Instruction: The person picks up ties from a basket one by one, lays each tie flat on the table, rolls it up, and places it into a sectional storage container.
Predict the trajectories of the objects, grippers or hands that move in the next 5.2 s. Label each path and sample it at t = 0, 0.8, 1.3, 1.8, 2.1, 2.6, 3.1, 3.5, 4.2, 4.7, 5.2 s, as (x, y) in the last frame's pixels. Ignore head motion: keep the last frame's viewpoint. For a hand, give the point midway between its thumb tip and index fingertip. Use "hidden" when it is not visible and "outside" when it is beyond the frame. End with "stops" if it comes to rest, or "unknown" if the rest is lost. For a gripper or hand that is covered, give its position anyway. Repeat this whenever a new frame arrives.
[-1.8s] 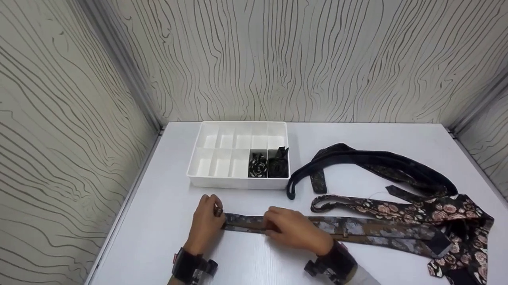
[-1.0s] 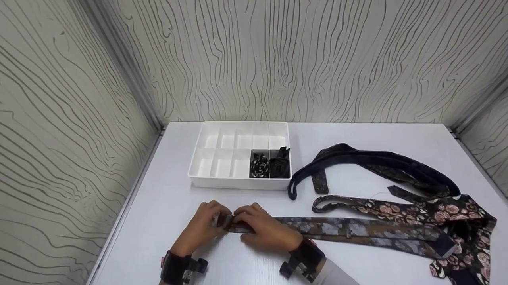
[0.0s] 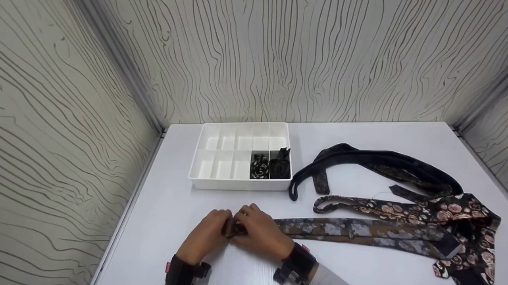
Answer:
brown and grey floral tie: (341, 230) (340, 232) (339, 233) (339, 233) (340, 234) (339, 235) (335, 236) (329, 235) (329, 233) (325, 234) (321, 234)
left hand: (236, 234) (244, 241) (246, 242) (256, 241) (259, 242) (264, 242) (269, 245) (269, 246) (269, 244) (274, 246) (279, 250)
right hand: (238, 237) (248, 239) (252, 243) (258, 243) (261, 243) (268, 241) (268, 244) (270, 246) (283, 242) (277, 247) (277, 248)

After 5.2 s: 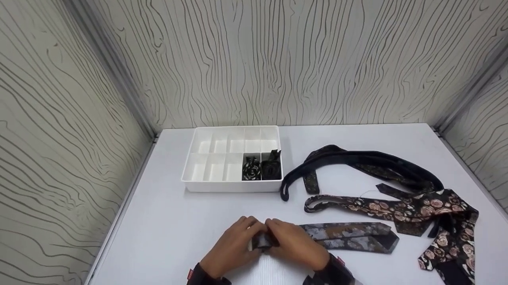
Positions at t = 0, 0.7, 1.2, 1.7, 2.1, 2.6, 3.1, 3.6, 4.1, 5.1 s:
brown and grey floral tie: (312, 232) (269, 239) (269, 239) (272, 238) (276, 236) (277, 235) (275, 235) (277, 237) (277, 237) (283, 241)
left hand: (272, 249) (270, 249) (275, 247) (281, 248) (286, 245) (283, 240) (283, 243) (282, 245) (283, 246) (287, 247)
right hand: (270, 247) (275, 249) (274, 248) (278, 249) (282, 248) (285, 246) (284, 245) (287, 247) (284, 248) (290, 248)

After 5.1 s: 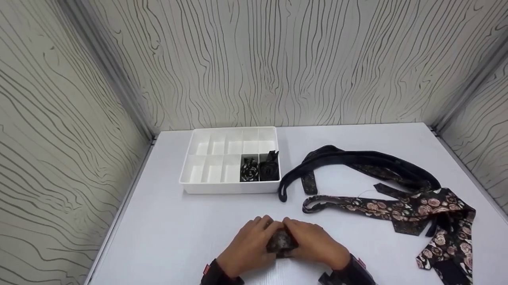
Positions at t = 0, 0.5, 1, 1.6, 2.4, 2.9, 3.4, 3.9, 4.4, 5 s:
brown and grey floral tie: (281, 241) (282, 242) (282, 242) (273, 227) (266, 216) (228, 164) (229, 159) (233, 159) stops
left hand: (286, 247) (289, 251) (295, 243) (282, 225) (276, 223) (240, 173) (237, 167) (241, 168) stops
right hand: (288, 249) (288, 251) (290, 248) (286, 234) (282, 222) (284, 186) (283, 181) stops

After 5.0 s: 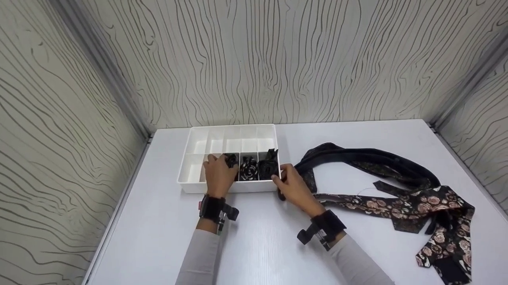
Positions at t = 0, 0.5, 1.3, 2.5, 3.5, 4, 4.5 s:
navy and green striped tie: (360, 154) (360, 155) (352, 183) (312, 188) (302, 190) (299, 234) (304, 227)
black tie with pink roses: (429, 202) (429, 202) (429, 202) (439, 202) (425, 220) (438, 196) (438, 196)
left hand: (239, 168) (237, 168) (259, 203) (228, 194) (199, 197) (187, 221) (179, 226)
right hand: (282, 180) (294, 187) (302, 203) (387, 188) (394, 186) unknown

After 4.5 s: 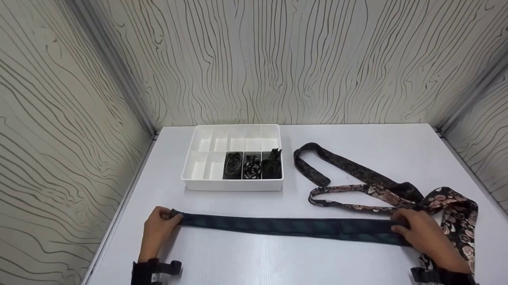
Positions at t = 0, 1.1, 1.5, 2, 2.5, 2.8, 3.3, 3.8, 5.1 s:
navy and green striped tie: (306, 227) (316, 228) (317, 227) (317, 228) (325, 230) (328, 229) stops
left hand: (182, 221) (215, 220) (221, 221) (233, 232) (228, 234) (231, 238) (235, 236) (244, 236) (251, 236)
right hand: (397, 231) (334, 235) (333, 235) (331, 235) (272, 239) (248, 240) (244, 238) (247, 237) (255, 234)

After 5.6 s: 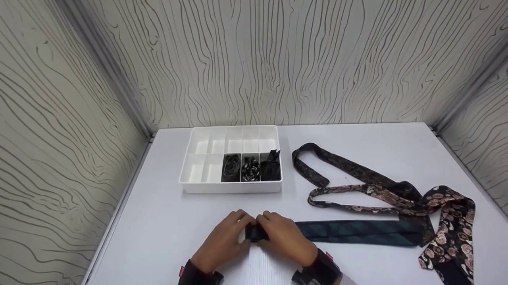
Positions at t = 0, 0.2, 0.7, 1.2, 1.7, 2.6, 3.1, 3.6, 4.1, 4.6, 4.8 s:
navy and green striped tie: (327, 231) (327, 232) (324, 232) (322, 232) (320, 229) (270, 234) (272, 234) stops
left hand: (258, 239) (261, 241) (268, 242) (272, 242) (271, 241) (274, 240) (277, 241) stops
right hand: (262, 240) (263, 242) (269, 243) (271, 243) (272, 243) (275, 243) (278, 243) stops

